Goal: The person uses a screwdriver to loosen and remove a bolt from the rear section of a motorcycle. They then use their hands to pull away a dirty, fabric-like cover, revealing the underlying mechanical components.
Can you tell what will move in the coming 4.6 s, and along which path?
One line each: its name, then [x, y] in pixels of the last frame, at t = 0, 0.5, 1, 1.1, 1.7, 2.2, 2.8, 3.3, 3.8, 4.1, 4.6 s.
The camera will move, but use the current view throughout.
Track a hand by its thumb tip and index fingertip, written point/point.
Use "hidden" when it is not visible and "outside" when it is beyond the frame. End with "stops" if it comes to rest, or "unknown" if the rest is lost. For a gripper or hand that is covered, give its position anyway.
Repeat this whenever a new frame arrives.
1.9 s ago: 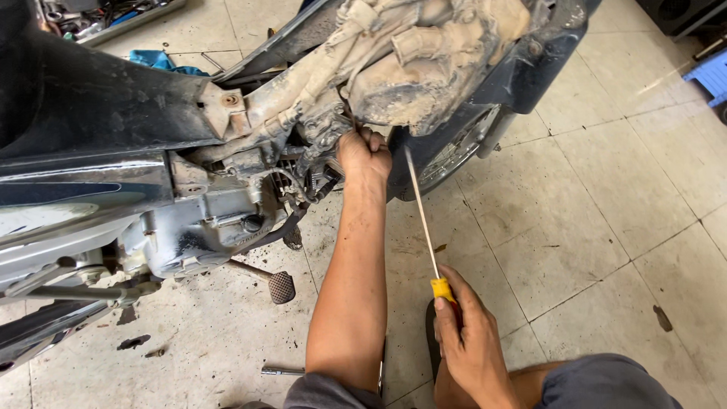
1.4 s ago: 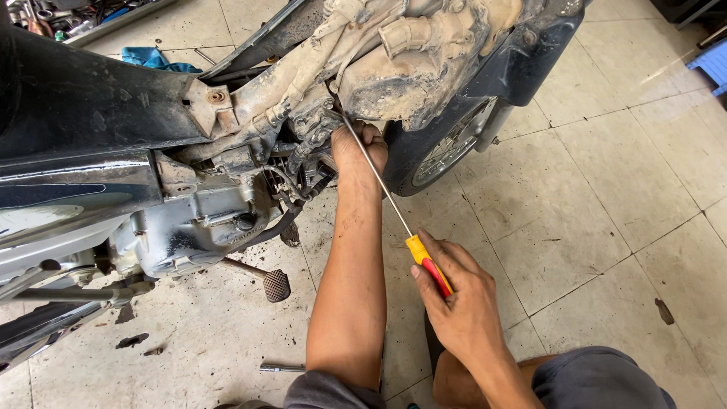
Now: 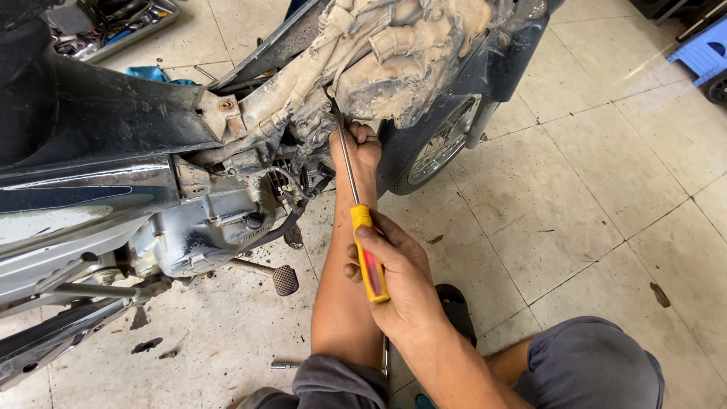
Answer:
yellow and red long screwdriver: [358, 204] [368, 204] [378, 200] [379, 200] [362, 204] [400, 217] [407, 193] stops
left hand: [348, 118]/[338, 125] [348, 119]/[344, 123] [345, 116]/[339, 117] [346, 118]/[339, 117] [343, 116]/[334, 116] [344, 115]/[338, 118] [360, 121]/[349, 121] [356, 114]/[344, 117] [364, 124]/[348, 122] stops
right hand: [357, 233]/[361, 213] [372, 230]/[373, 230] [382, 235]/[384, 232] [401, 221]/[385, 232] [363, 284]/[360, 231] [412, 279]/[425, 240] [438, 235]/[435, 208] [432, 240]/[429, 212] [435, 243]/[433, 216] [431, 239]/[428, 212] [431, 226]/[425, 211]

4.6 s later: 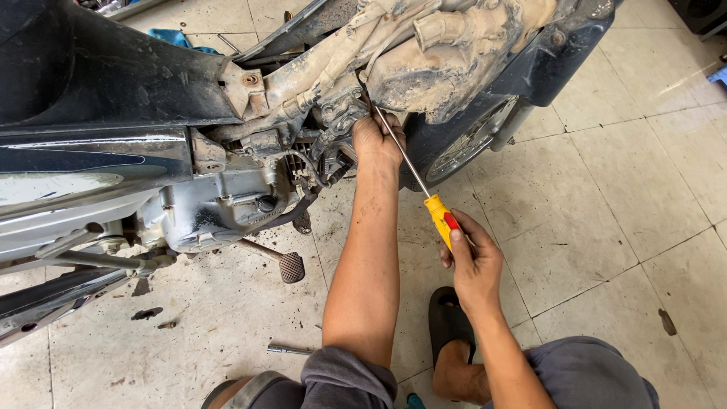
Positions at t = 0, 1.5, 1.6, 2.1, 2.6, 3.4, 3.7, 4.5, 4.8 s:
left hand: [389, 109]/[374, 107] [375, 104]/[374, 108] stops
right hand: [455, 230]/[450, 213] [443, 226]/[463, 211] [440, 227]/[453, 211] [447, 231]/[458, 216] [462, 230]/[451, 218] [435, 237]/[452, 218] [436, 239]/[445, 229] [458, 229]/[420, 230] [432, 247]/[459, 218]

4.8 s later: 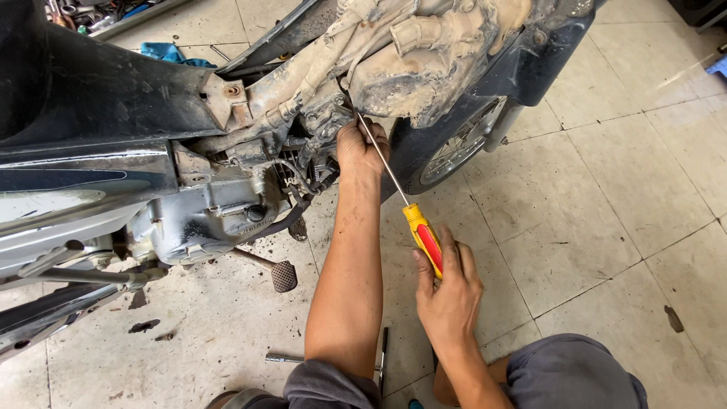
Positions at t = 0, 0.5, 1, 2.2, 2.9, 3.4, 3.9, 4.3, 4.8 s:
yellow and red long screwdriver: [407, 204] [407, 203] [404, 206] [402, 205] [401, 204] [426, 214] [449, 253] [446, 272] [445, 273]
left hand: [362, 115]/[359, 122] [362, 114]/[356, 117] [362, 117]/[357, 121] [365, 117]/[358, 118] [362, 118]/[356, 121] [361, 124]/[356, 117] [357, 187]/[357, 175] [325, 169]/[326, 184] [335, 164]/[332, 173]
right hand: [417, 254]/[443, 224] [424, 253]/[442, 229] [419, 256]/[436, 235] [446, 240]/[408, 235] [410, 254]/[429, 228] [459, 253]/[435, 244] [484, 291]/[465, 275] [485, 304]/[468, 284] [484, 300]/[467, 282]

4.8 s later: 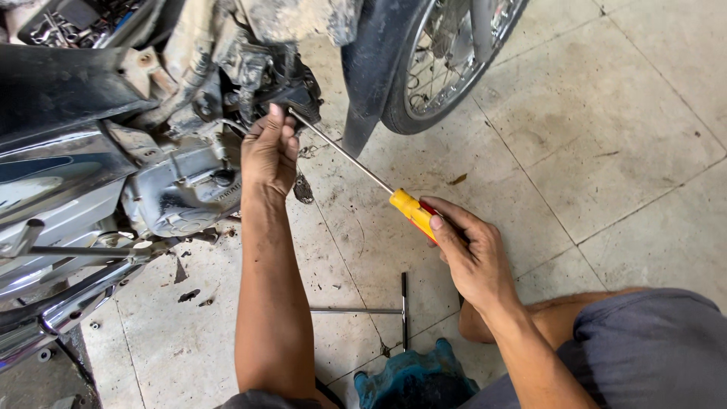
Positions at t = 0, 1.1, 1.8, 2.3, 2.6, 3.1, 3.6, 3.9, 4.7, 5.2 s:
yellow and red long screwdriver: [392, 193] [384, 179] [355, 144] [362, 132] [364, 112] [354, 119] [364, 116] [367, 116] [353, 117] [361, 118]
left hand: [275, 107]/[280, 119] [284, 80]/[299, 73] [302, 56]/[302, 59] [302, 58]/[298, 63] [306, 56]/[301, 58] [302, 55]/[301, 62] [304, 59]/[295, 64] [341, 74]/[352, 67] [328, 70]/[338, 75] [324, 67]/[321, 64]
right hand: [436, 214]/[422, 199] [412, 231]/[420, 182] [381, 198]/[385, 168] [393, 186]/[387, 155] [421, 159]/[380, 140] [390, 144]/[384, 141] [389, 159]/[400, 131] [409, 132]/[397, 149] [384, 164]/[392, 134] [399, 142]/[392, 139]

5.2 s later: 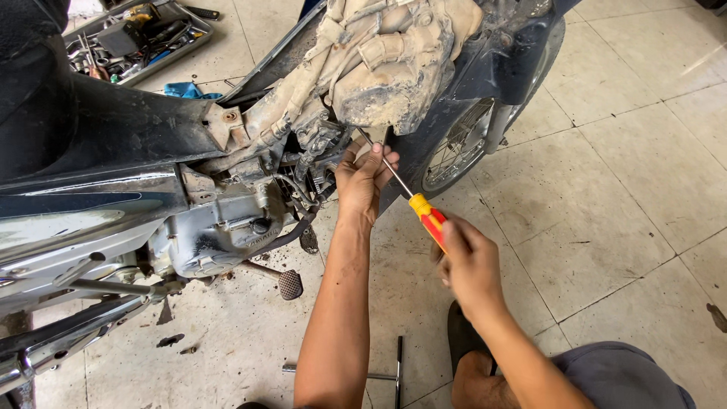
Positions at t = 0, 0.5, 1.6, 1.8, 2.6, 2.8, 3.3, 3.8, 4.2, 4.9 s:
left hand: [378, 145]/[369, 140] [365, 129]/[354, 128] [362, 131]/[354, 136] [362, 134]/[355, 138] [377, 133]/[365, 131] [374, 134]/[360, 130] [357, 137]/[347, 138] [359, 143]/[345, 140] [353, 133]/[349, 137] [354, 129]/[356, 128]
right hand: [448, 223]/[434, 217] [464, 218]/[437, 219] [438, 231]/[432, 204] [439, 223]/[437, 204] [421, 237]/[428, 205] [437, 227]/[430, 206] [433, 231]/[429, 207] [436, 230]/[430, 207] [424, 233]/[427, 205] [424, 234]/[428, 206]

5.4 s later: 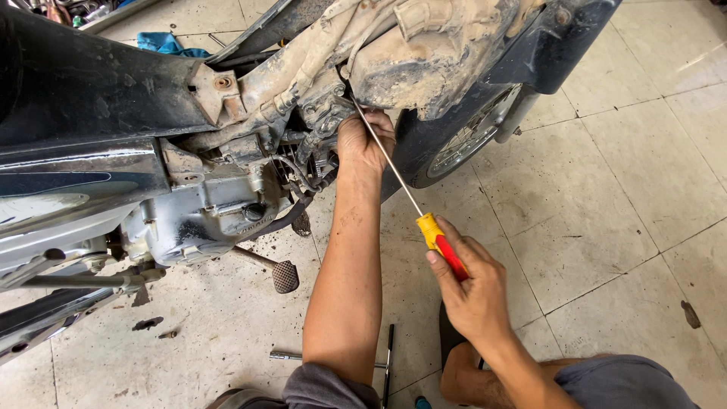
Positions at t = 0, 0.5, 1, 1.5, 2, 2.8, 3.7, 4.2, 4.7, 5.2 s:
yellow and red long screwdriver: [421, 215] [399, 211] [401, 207] [416, 200] [423, 217] [419, 205] [431, 192] [428, 194] [434, 190] [428, 191]
left hand: [374, 107]/[361, 105] [371, 106]/[363, 104] [372, 103]/[364, 101] [368, 104]/[367, 104] [363, 99]/[365, 99] [362, 104]/[364, 99] [386, 117]/[368, 107] [385, 120]/[365, 112] [391, 116]/[368, 109] [388, 123]/[360, 106]
right hand: [432, 259]/[439, 223] [410, 253]/[415, 216] [429, 230]/[413, 251] [422, 233]/[431, 201] [428, 258]/[439, 223] [426, 243]/[434, 214] [461, 226]/[449, 202] [437, 255]/[471, 209] [459, 235]/[474, 202] [477, 218]/[437, 225]

